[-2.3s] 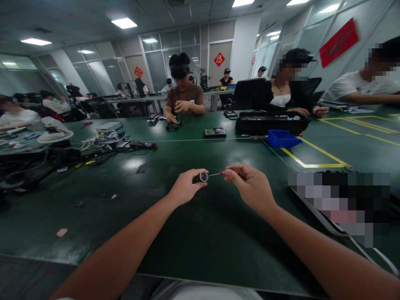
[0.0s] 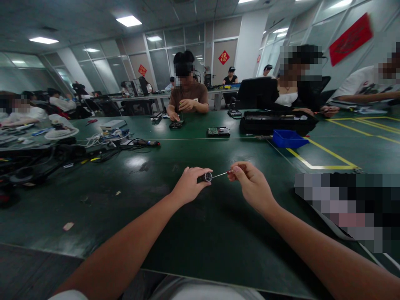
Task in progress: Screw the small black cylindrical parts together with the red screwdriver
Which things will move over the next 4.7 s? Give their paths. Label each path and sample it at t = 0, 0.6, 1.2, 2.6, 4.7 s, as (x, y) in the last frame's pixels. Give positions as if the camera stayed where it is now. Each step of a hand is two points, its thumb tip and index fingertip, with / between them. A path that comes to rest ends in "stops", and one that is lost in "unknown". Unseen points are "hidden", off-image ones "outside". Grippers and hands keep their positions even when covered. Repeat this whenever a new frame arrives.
black cylinder with silver rim: (206, 178) (205, 178) (206, 178) (200, 174) (88, 176)
left hand: (210, 183)/(213, 172) (209, 183)/(213, 173) (210, 184)/(212, 173) (205, 174)/(208, 174) (89, 174)/(89, 164)

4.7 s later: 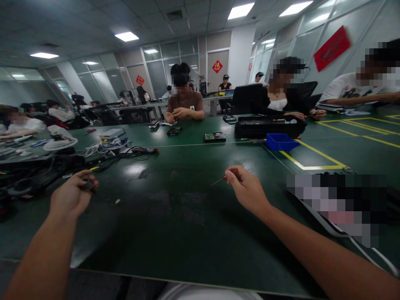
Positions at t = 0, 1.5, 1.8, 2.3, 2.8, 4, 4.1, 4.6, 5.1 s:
black cylinder with silver rim: (88, 185) (206, 182) (206, 181) (206, 181) (204, 179) (197, 174) (196, 175) (202, 185) (196, 179)
left hand: (89, 183)/(89, 173) (212, 189)/(213, 176) (210, 188)/(213, 176) (210, 188)/(213, 177) (207, 185)/(210, 174) (200, 178)/(201, 168) (202, 178)/(201, 171) (207, 188)/(207, 183) (203, 181)/(203, 179)
right hand: (227, 172)/(225, 174) (228, 172)/(230, 175) (229, 173)/(227, 177) (231, 171)/(228, 169) (237, 164)/(234, 169) (234, 167)/(231, 172) stops

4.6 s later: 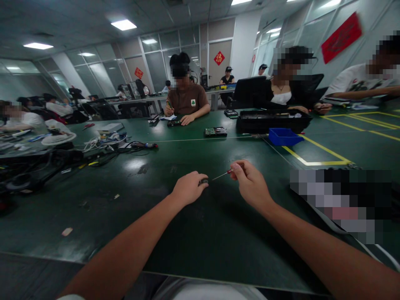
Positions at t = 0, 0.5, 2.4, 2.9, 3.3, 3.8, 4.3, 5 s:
black cylinder with silver rim: (202, 181) (196, 175) hidden hidden hidden (103, 173) (197, 171) (204, 176)
left hand: (207, 184)/(207, 179) (203, 177)/(204, 175) unknown
right hand: (234, 164)/(230, 169) (233, 164)/(229, 169) (231, 165)/(228, 171) (231, 165)/(228, 170) (230, 165)/(227, 171) (230, 165)/(227, 171) (227, 169)/(225, 171) (232, 164)/(230, 166)

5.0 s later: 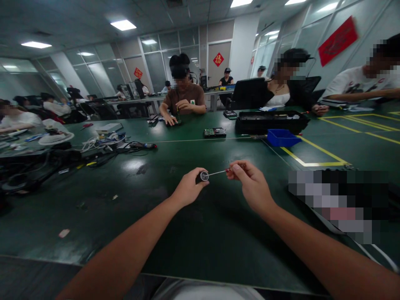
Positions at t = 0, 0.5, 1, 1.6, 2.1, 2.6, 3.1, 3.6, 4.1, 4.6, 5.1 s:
right hand: (231, 165)/(229, 166) (228, 170)/(225, 171) (228, 171)/(224, 169) (229, 167)/(227, 169) (238, 161)/(233, 166) (232, 164)/(230, 168) (230, 170)/(226, 176) (231, 168)/(225, 169) (236, 160)/(232, 167) stops

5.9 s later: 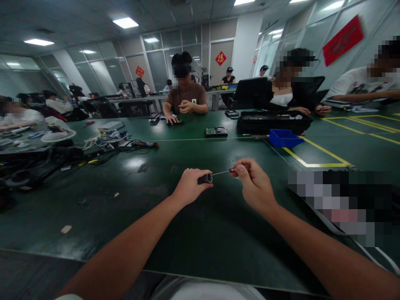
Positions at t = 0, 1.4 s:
black cylinder with silver rim: (206, 178) (201, 171)
left hand: (212, 185)/(212, 174) (206, 176)/(206, 166)

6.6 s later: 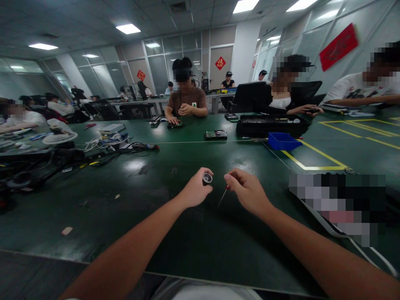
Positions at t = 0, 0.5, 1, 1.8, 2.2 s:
red screwdriver: (227, 188) (227, 173) (227, 174) (227, 173) (231, 172)
right hand: (225, 175)/(225, 182) (233, 168)/(229, 168) (230, 168)/(230, 172) (233, 167)/(230, 168) (238, 162)/(235, 167)

